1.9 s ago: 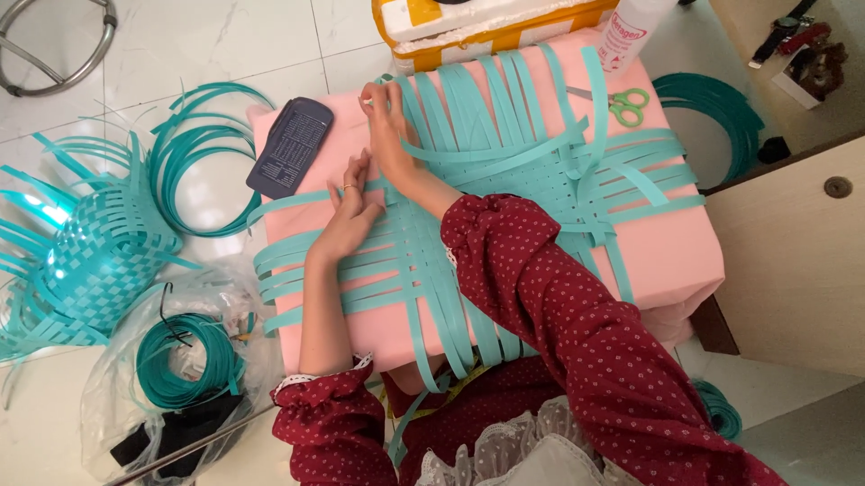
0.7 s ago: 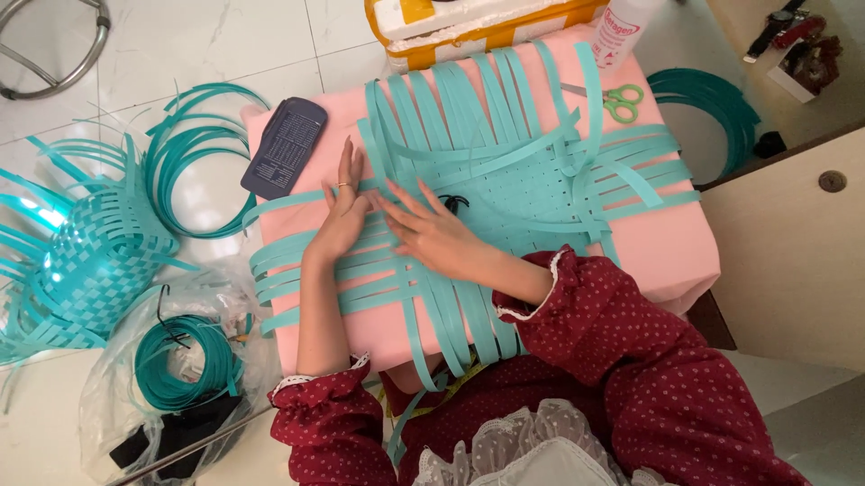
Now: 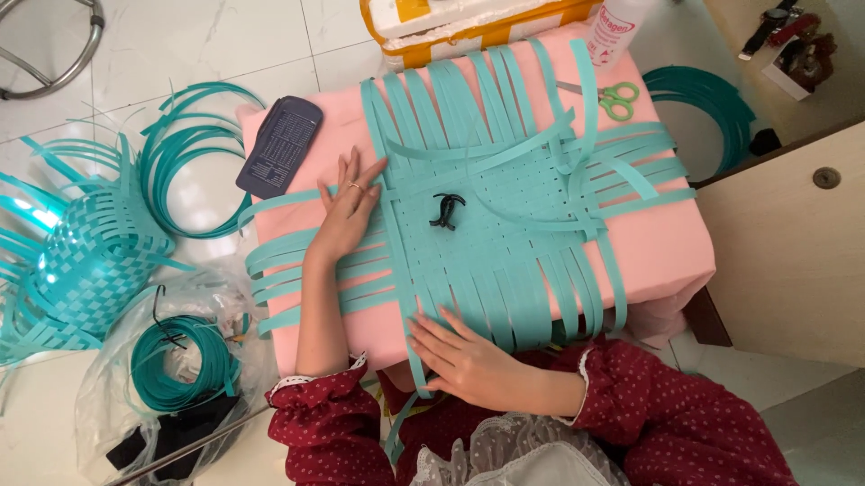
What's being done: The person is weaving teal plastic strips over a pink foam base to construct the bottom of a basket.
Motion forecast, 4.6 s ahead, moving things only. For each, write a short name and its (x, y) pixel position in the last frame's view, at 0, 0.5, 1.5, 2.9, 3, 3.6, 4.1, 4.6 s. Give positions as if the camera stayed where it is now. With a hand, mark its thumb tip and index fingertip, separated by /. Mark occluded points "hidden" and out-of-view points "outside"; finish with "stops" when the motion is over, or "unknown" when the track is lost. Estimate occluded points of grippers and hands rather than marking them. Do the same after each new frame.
teal plastic strip: (365, 289) (365, 289) (365, 289) (365, 289) (365, 289) (322, 306) (263, 282) (390, 273)
left hand: (379, 188)/(387, 159) (392, 201)/(383, 159) (384, 194)/(385, 163) (357, 280)/(353, 264) (358, 312)/(356, 296) (294, 322)/(263, 322) (280, 262)/(260, 280) (373, 263)/(398, 225)
right hand: (425, 389)/(407, 342) (424, 366)/(391, 368) (434, 380)/(408, 378) (422, 334)/(397, 308) (423, 337)/(396, 305) (425, 346)/(396, 304) (423, 344)/(396, 304) (420, 333)/(398, 307)

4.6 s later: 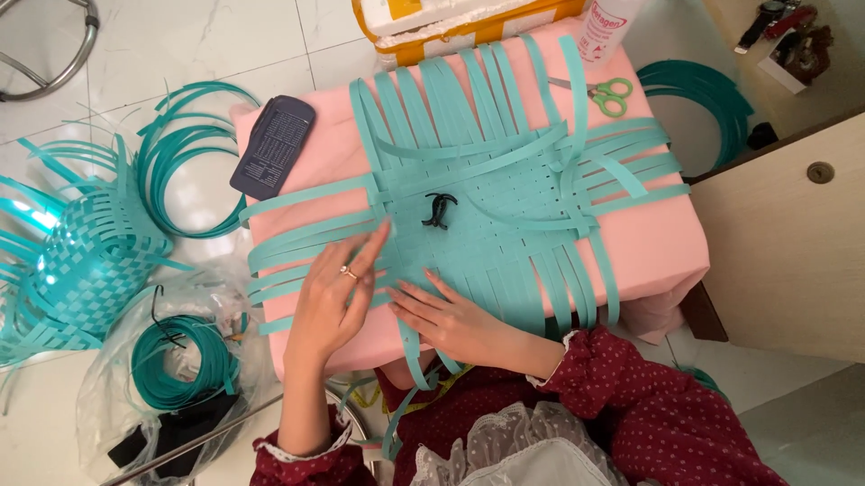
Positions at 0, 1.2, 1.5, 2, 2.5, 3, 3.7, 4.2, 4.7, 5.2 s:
teal plastic strip: (378, 277) (372, 286) (375, 287) (375, 281) (376, 281) (346, 275) (311, 299) (315, 297) (317, 309) (318, 308)
left hand: (363, 267)/(387, 228) (368, 277)/(370, 272) (370, 279)/(371, 274) (365, 285)/(368, 278) (368, 287)/(371, 280) (353, 277)/(355, 261) (389, 274)/(389, 273) (396, 271)/(393, 272) (391, 274)/(387, 280) (396, 274)/(390, 280)
right hand: (413, 334)/(390, 309) (393, 346)/(372, 324) (390, 347)/(372, 323) (421, 308)/(406, 293) (424, 300)/(410, 294) (407, 328)/(392, 317) (397, 344)/(384, 327) stops

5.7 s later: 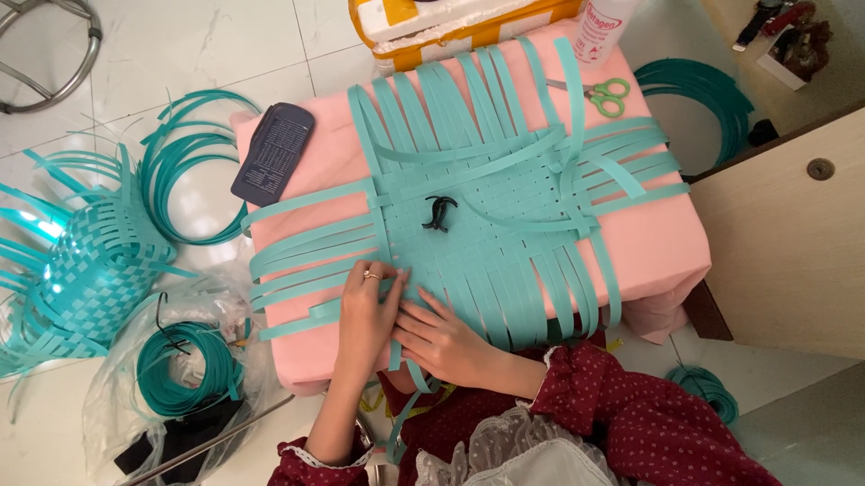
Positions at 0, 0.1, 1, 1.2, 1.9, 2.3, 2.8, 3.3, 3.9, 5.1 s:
teal plastic strip: (324, 311) (330, 309) (349, 300) (431, 267) (452, 258) (498, 249) (537, 233) stops
teal plastic strip: (380, 240) (380, 240) (380, 240) (380, 240) (380, 240) (380, 240) (380, 240) (375, 200) (381, 221) (380, 251)
left hand: (404, 275)/(394, 279) (407, 275)/(396, 281) (423, 288)/(417, 255) (421, 287)/(401, 255) (412, 291)/(373, 249) (410, 291)/(393, 251) (412, 290)/(394, 252) (410, 290)/(391, 253) (410, 290)/(394, 251) (411, 290)/(409, 255)
right hand: (394, 349)/(386, 331) (394, 349)/(389, 333) (439, 269)/(451, 259) (444, 262)/(455, 261) (491, 239)/(503, 242) (592, 219)/(603, 225) (430, 277)/(426, 274) (378, 254)/(384, 245) (377, 221)/(385, 212) (364, 225)/(358, 223)

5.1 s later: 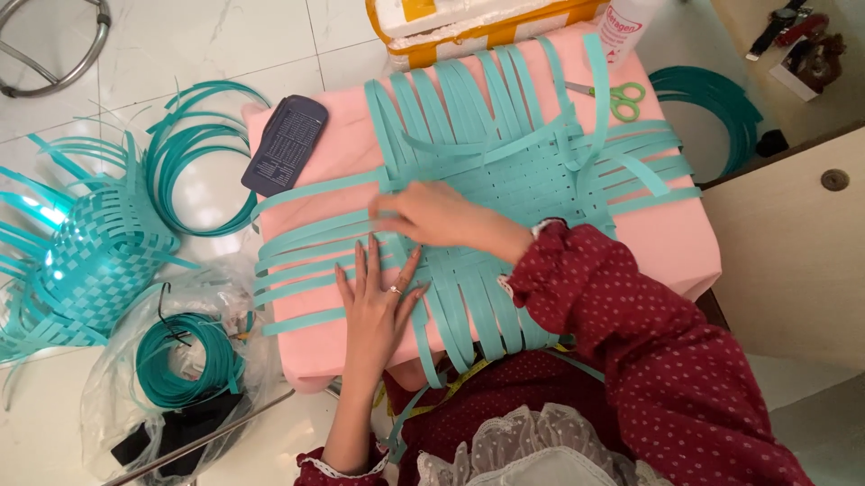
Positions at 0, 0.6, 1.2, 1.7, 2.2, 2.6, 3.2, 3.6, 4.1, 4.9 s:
teal plastic strip: (395, 246) (395, 183) (419, 240) stops
left hand: (423, 286)/(423, 250) (426, 288)/(426, 250) (401, 296)/(385, 242) (407, 283)/(387, 242) (403, 284)/(390, 243) (411, 284)/(391, 244) (405, 284)/(384, 243) (403, 328)/(419, 305) (434, 363)/(448, 343) (410, 317)/(404, 327)
right hand: (380, 218)/(374, 216) (396, 149)/(384, 159) (478, 291)/(458, 258) (485, 288)/(471, 255) (495, 276)/(485, 242) (483, 285)/(475, 248) (471, 289)/(459, 253) (474, 290)/(465, 251) (493, 295)/(483, 268) (488, 335)/(484, 325)

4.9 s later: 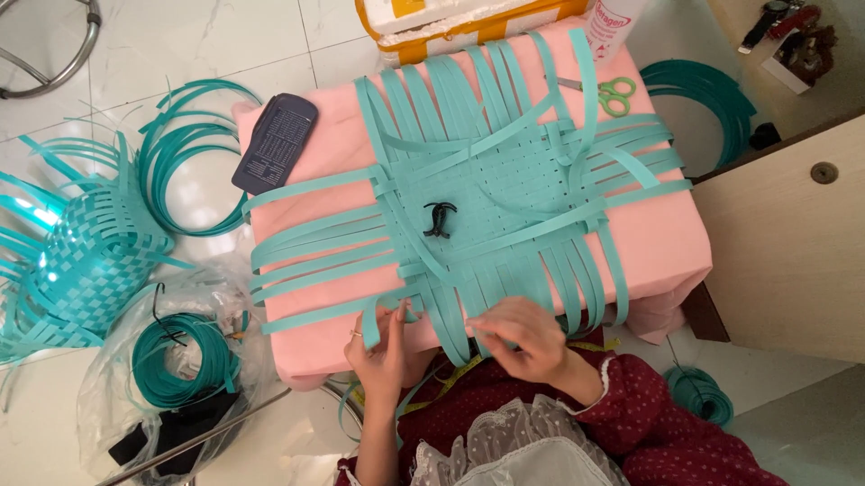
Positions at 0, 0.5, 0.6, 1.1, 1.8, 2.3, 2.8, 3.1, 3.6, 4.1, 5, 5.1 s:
teal plastic strip: (411, 239) (411, 239) (411, 239) (411, 239) (411, 239) (411, 239) (404, 246) (401, 240) (398, 236) (387, 217) stops
left hand: (403, 315)/(396, 325) (418, 322)/(419, 321) (420, 323)/(420, 322) (383, 332)/(394, 312) (390, 312)/(384, 282) (417, 302)/(398, 260) (410, 258)/(395, 221) (393, 242)/(383, 210) (382, 215)/(369, 205) (364, 140)/(349, 136) (347, 144)/(337, 144) (356, 144)/(344, 141)
right hand: (480, 332)/(475, 322) (425, 308)/(407, 299) (426, 305)/(409, 294) (435, 326)/(413, 315) (431, 318)/(409, 300) (468, 313)/(465, 298) (433, 298)/(417, 286) (422, 318)/(409, 299) (426, 311)/(405, 298) (427, 311)/(409, 307) (427, 321)/(411, 313) (428, 318)/(412, 309)

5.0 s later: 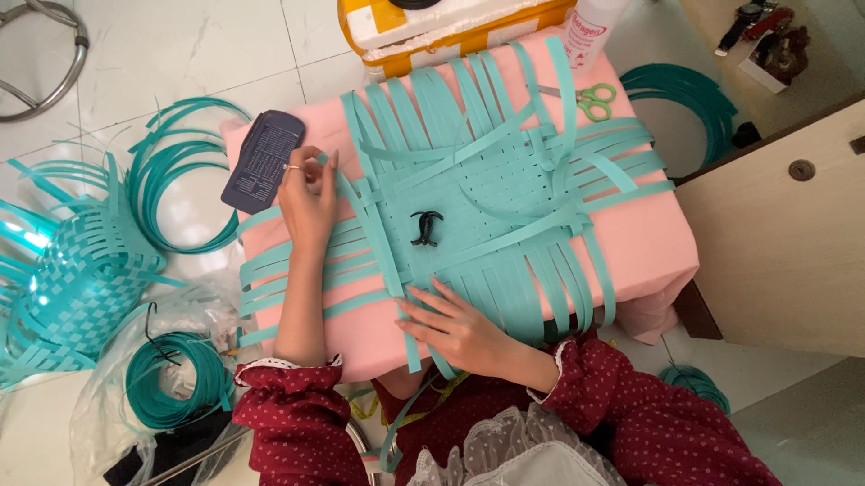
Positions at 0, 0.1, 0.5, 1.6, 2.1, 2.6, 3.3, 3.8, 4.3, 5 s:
teal plastic strip: (374, 232) (375, 231) (380, 233) (372, 232) (377, 230) (388, 219) stops
left hand: (332, 159)/(321, 160) (341, 159)/(329, 156) (353, 165)/(339, 155) (341, 163)/(338, 164) (355, 169)/(337, 151) (405, 321)/(349, 205) (398, 317)/(345, 188) (517, 319)/(532, 297) (351, 230)/(303, 189) (425, 298)/(401, 236)
right hand: (416, 332)/(399, 324) (417, 329)/(400, 320) (413, 316)/(397, 293) (423, 321)/(399, 312) (412, 306)/(393, 276) (436, 299)/(415, 244) (591, 152)/(581, 134) (551, 187)/(542, 168) (557, 177)/(544, 176) (550, 177)/(544, 174)

